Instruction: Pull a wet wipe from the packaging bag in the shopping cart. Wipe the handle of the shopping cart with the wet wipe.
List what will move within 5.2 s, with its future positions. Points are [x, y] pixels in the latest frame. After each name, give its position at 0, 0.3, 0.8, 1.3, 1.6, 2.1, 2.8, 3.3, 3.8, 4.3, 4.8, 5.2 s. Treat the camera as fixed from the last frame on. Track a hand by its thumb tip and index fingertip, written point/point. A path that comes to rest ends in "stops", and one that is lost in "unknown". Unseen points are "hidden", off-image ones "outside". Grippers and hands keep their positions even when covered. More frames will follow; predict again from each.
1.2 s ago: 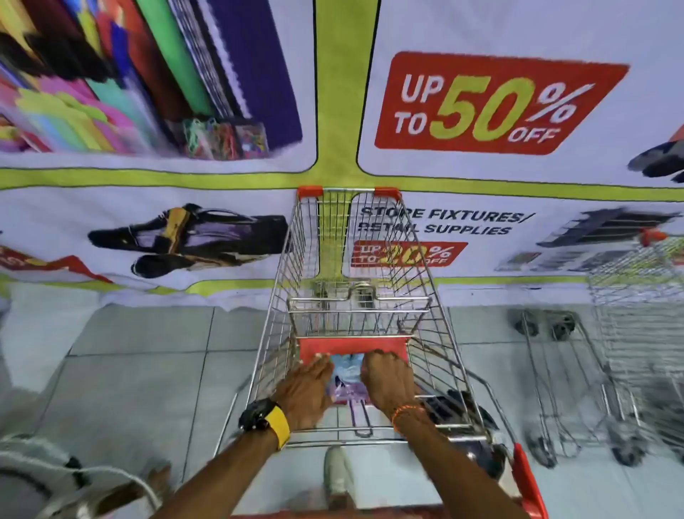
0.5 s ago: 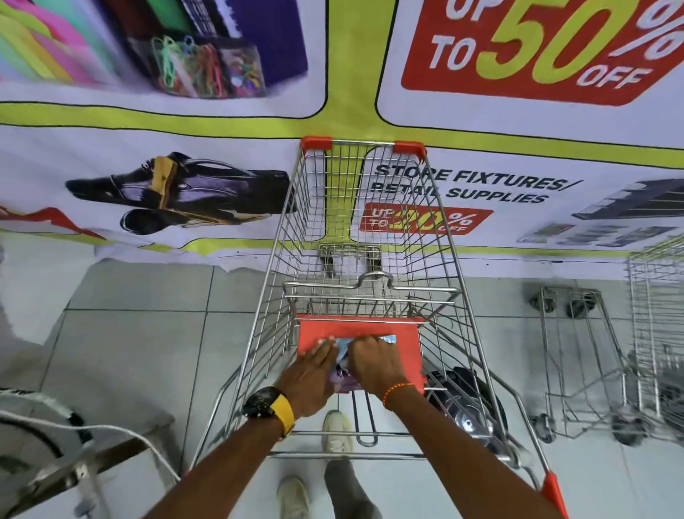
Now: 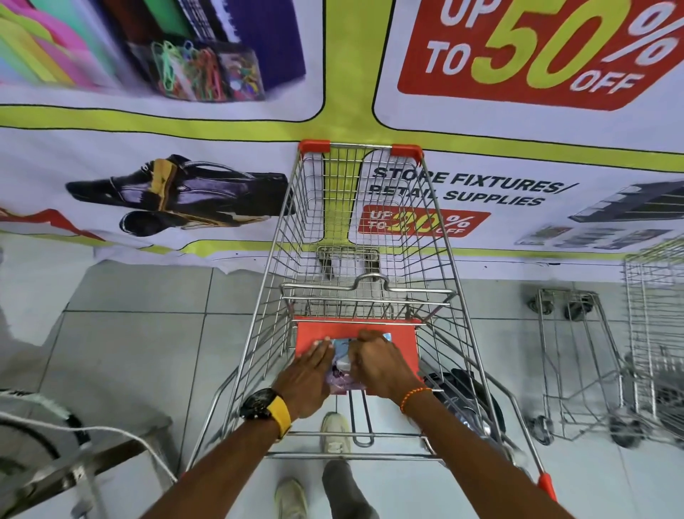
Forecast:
white wet wipe: hidden [343, 357] [365, 347] [370, 412] [334, 509] outside outside outside outside outside outside outside
left hand: [330, 381]/[328, 341] [329, 382]/[331, 341] [322, 378]/[326, 340] [353, 405]/[363, 380] [290, 503]/[307, 480] outside outside/[227, 459] outside/[199, 432] [186, 486]/[198, 434] [211, 505]/[207, 439] [199, 488]/[198, 433] [203, 484]/[200, 429]
right hand: [356, 366]/[355, 361] [360, 364]/[355, 359] [392, 338]/[387, 342] [376, 387]/[358, 388] [404, 474]/[354, 460] outside outside outside outside outside outside outside/[323, 518]

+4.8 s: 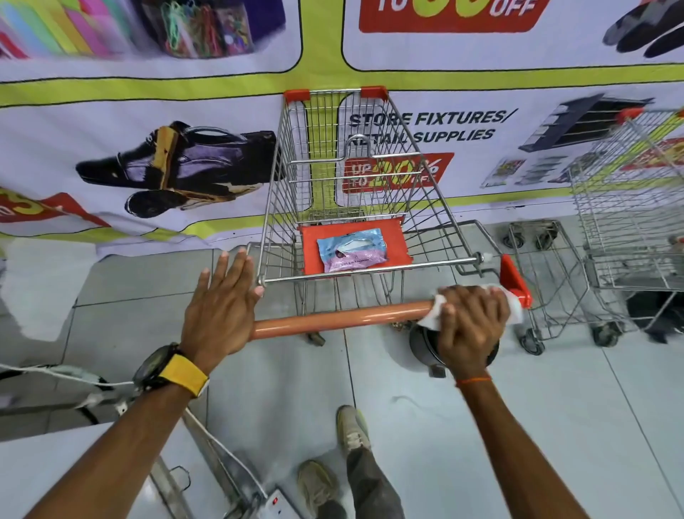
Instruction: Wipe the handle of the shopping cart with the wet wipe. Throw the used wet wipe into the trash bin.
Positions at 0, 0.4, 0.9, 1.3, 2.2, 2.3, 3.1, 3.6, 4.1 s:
white wet wipe: [472, 306] [403, 314] [435, 311] [411, 313] [551, 295] [567, 305] [621, 329] [621, 317] [583, 308]
left hand: [256, 289]/[247, 259] [258, 285]/[248, 256] [243, 284]/[238, 257] [261, 283]/[247, 254] [334, 295]/[325, 248] [383, 285]/[373, 236] [565, 250]/[563, 211] [557, 247]/[542, 213] [558, 249]/[545, 212]
right hand: [453, 296]/[444, 290] [357, 310]/[353, 298] [403, 310]/[398, 297] [367, 315]/[365, 298] [580, 284]/[567, 274] [606, 300]/[593, 302] [624, 330]/[609, 318] [624, 316]/[613, 306] [589, 315]/[596, 317]

